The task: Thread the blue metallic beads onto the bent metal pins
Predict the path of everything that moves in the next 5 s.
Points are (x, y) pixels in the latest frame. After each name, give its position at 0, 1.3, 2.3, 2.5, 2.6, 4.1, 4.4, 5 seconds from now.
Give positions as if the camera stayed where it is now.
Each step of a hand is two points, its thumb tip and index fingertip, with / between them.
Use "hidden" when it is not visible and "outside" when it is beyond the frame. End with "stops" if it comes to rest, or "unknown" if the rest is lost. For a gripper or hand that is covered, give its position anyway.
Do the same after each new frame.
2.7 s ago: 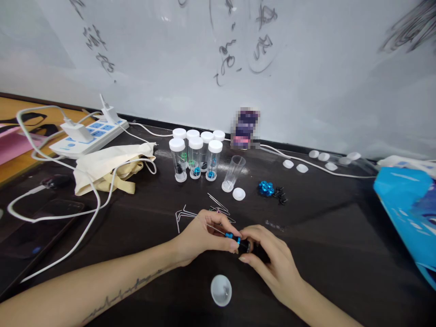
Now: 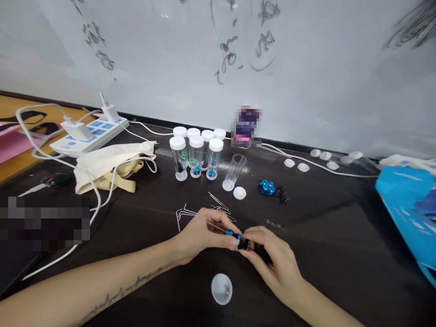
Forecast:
right hand: (244, 249)/(242, 243) (245, 249)/(243, 248) (245, 248)/(243, 246) (244, 249)/(244, 249) (246, 249)/(245, 252) (243, 250)/(242, 246) (246, 249)/(245, 254) (244, 248)/(244, 252)

